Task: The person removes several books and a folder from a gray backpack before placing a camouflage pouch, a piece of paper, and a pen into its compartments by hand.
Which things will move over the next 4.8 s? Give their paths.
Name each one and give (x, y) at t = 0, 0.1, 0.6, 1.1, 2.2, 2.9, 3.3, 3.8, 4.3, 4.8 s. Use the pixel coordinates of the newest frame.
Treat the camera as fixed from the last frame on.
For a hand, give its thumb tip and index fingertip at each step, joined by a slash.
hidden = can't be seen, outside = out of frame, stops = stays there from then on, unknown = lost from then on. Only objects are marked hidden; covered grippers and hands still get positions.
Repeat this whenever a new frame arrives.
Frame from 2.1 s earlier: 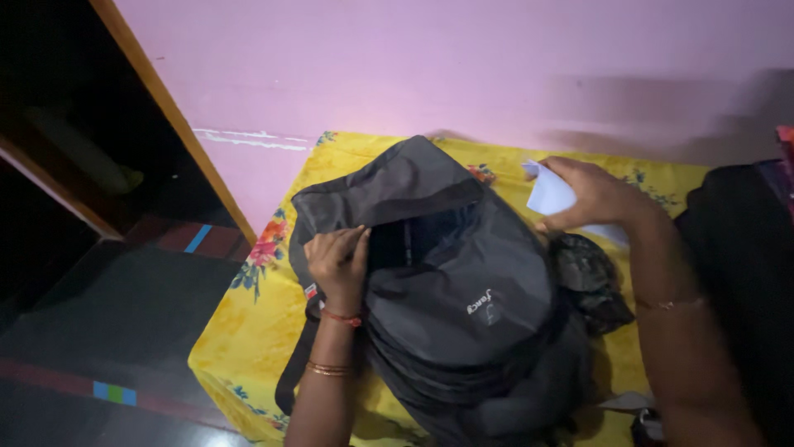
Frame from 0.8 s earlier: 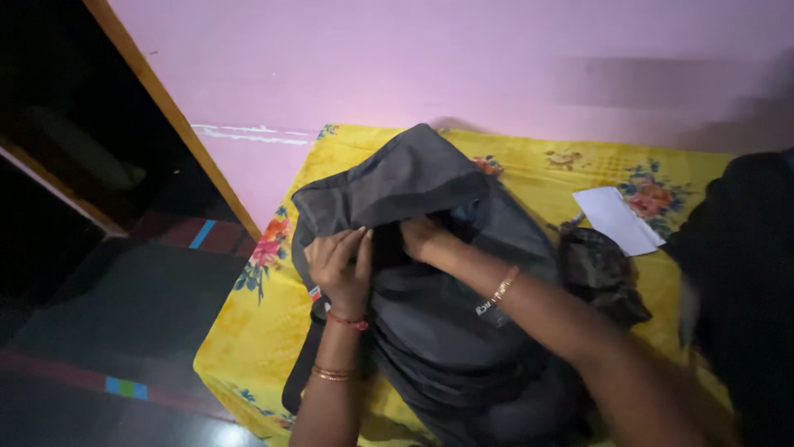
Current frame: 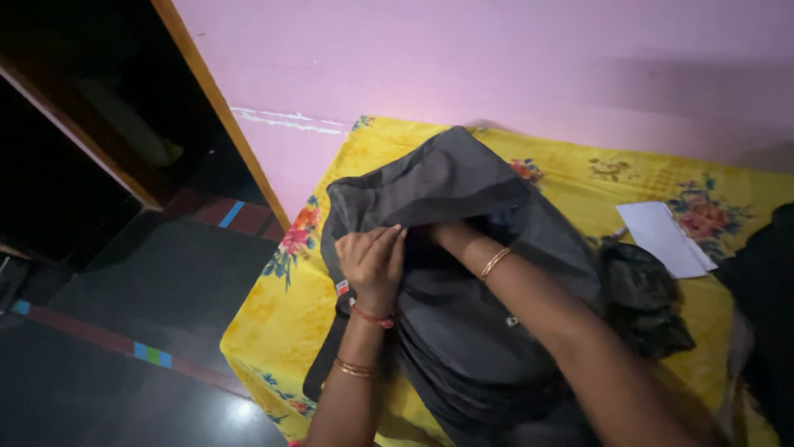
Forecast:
clear pen: hidden hidden hidden hidden hidden hidden hidden (655, 234) (664, 264) (664, 264)
right hand: (411, 202)/(408, 186) (412, 207)/(409, 192) (430, 215)/(423, 193) (417, 210)/(411, 187) (422, 197)/(420, 183) (432, 232)/(429, 224) (566, 250)/(560, 237) (654, 227)/(662, 223) (671, 210)/(668, 193) (509, 275)/(488, 256)

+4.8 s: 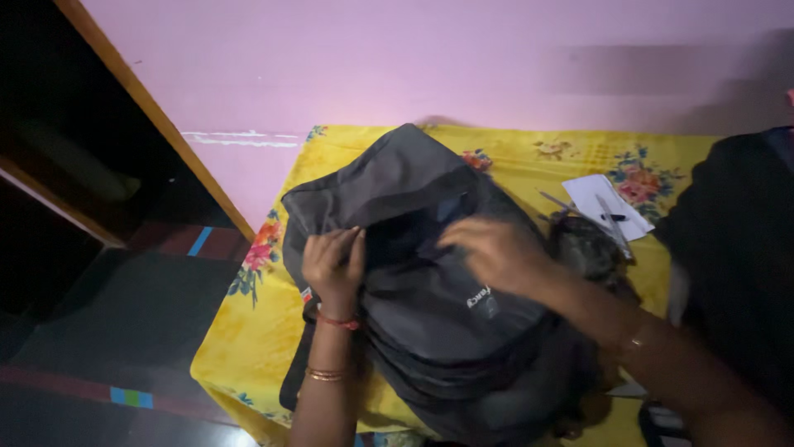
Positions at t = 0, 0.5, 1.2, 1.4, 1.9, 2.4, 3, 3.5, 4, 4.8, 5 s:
gray backpack: (429, 273) (416, 270) (424, 274) (428, 270) (435, 276) (424, 279) (425, 290) (426, 289) (422, 272) (420, 259) (421, 259)
camouflage cloth pouch: (588, 252) (588, 252) (588, 252) (588, 252) (588, 252) (588, 252) (590, 253) (592, 254) (492, 260) (449, 210) (442, 203)
left hand: (359, 229)/(354, 229) (370, 234)/(365, 228) (363, 234)/(358, 231) (360, 233)/(357, 225) (424, 248)/(433, 238) (464, 291)/(466, 289) (420, 315)/(423, 319) (383, 265)/(386, 246) (375, 195)/(367, 196) (382, 213)/(379, 205) (383, 214)/(381, 205)
right hand: (471, 255)/(449, 240) (380, 207)/(380, 189) (427, 279)/(416, 279) (481, 260)/(475, 253) (475, 255)/(467, 244) (519, 228)/(512, 217) (545, 212)/(548, 199) (588, 233)/(579, 215) (456, 292)/(451, 251) (397, 186)/(394, 177) (382, 204)/(379, 196)

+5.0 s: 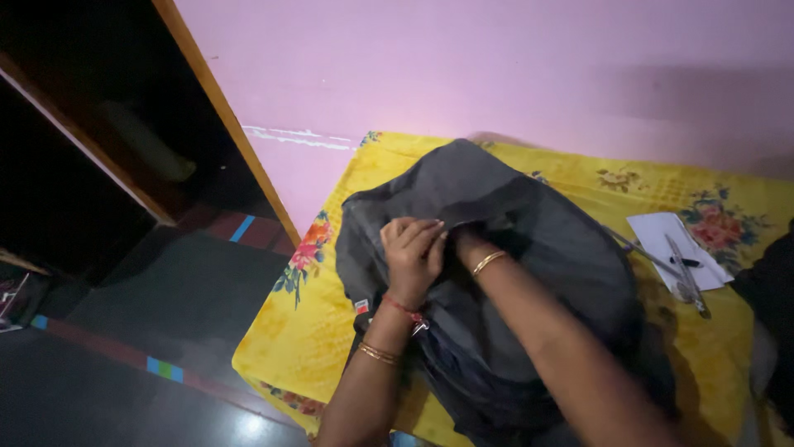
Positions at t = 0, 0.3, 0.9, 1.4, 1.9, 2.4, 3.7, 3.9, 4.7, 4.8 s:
gray backpack: (479, 288) (475, 290) (479, 294) (475, 292) (476, 296) (479, 296) (475, 299) (476, 295) (477, 303) (479, 305)
camouflage cloth pouch: (496, 226) (509, 238) (549, 275) (550, 266) (542, 274) (452, 207) (396, 344) (502, 307) (547, 269) (545, 270)
left hand: (443, 235)/(443, 226) (437, 235)/(439, 225) (465, 264)/(474, 231) (467, 280)/(478, 263) (405, 239)/(388, 210) (359, 228)/(342, 221) (344, 236)/(353, 213) (349, 238)/(355, 213) (454, 276)/(448, 252) (477, 317)/(476, 280)
right hand: (430, 219)/(427, 210) (447, 280)/(432, 277) (542, 315)/(527, 283) (540, 299)/(530, 275) (536, 321)/(521, 285) (444, 242)/(450, 217) (455, 358)/(410, 344) (524, 300)/(506, 290) (543, 300)/(546, 257) (546, 299)/(546, 257)

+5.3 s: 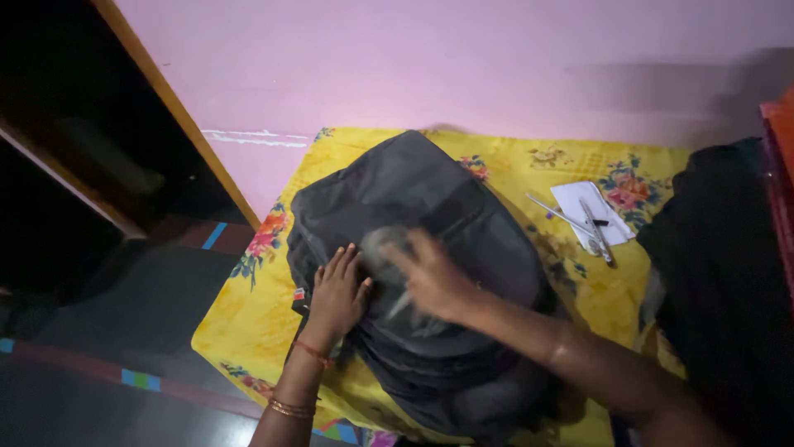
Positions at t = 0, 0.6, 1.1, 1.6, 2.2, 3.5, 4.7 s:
camouflage cloth pouch: (399, 273) (380, 272) (494, 232) (530, 204) (462, 201) (360, 184) (307, 227)
right hand: (417, 279)/(391, 248) (398, 281)/(377, 262) (488, 250)/(479, 215) (546, 239)/(517, 215) (459, 230)/(439, 220) (375, 205)/(366, 201) (331, 243)/(319, 233)

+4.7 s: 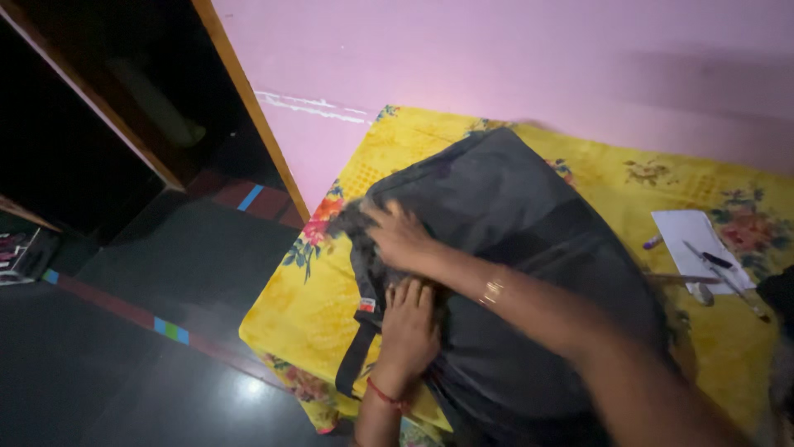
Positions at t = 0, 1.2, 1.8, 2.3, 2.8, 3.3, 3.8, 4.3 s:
gray backpack: (502, 288) (504, 290) (509, 298) (508, 312) (495, 308) (495, 308) (516, 333) (498, 309)
camouflage cloth pouch: (361, 226) (359, 215) (550, 208) (486, 358) (480, 295) (521, 403) (586, 403) (579, 279)
left hand: (437, 314)/(432, 276) (437, 314)/(431, 282) (441, 308)/(439, 276) (456, 303)/(438, 264) (487, 359)/(507, 338) outside/(590, 441) (514, 359)/(522, 309) (444, 327)/(442, 288)
right hand: (385, 248)/(372, 235) (387, 224)/(377, 219) (554, 247)/(547, 219) (507, 348)/(490, 320) (558, 281)/(548, 275) (568, 275)/(558, 268) (584, 383)/(581, 320) (593, 291)/(573, 270)

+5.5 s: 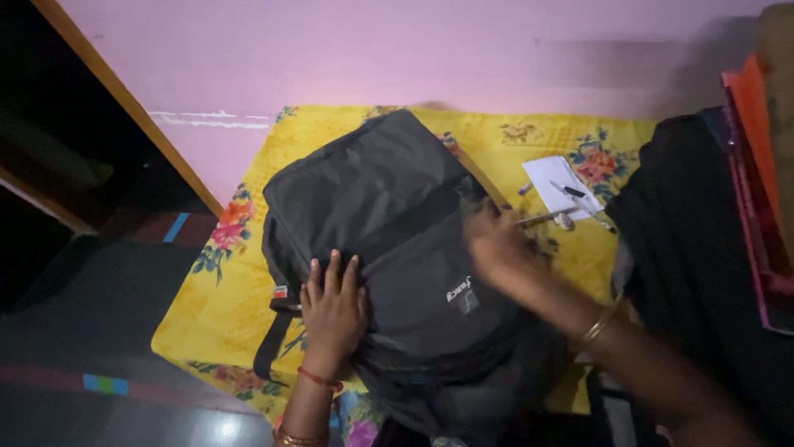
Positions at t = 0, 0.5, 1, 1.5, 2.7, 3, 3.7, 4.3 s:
camouflage cloth pouch: (478, 217) (508, 202) (458, 192) (429, 165) (425, 130) (476, 195) (432, 242) (396, 251)
left hand: (364, 292)/(354, 260) (362, 291)/(356, 259) (361, 292)/(352, 262) (361, 290)/(349, 262) (316, 218)/(284, 201) (316, 218)/(286, 202) (315, 219)/(284, 203) (330, 251)/(307, 221)
right hand: (472, 252)/(453, 230) (507, 223)/(495, 190) (462, 201)/(463, 200) (431, 185)/(428, 172) (425, 151)/(414, 127) (486, 219)/(466, 189) (435, 284)/(416, 269) (428, 283)/(390, 254)

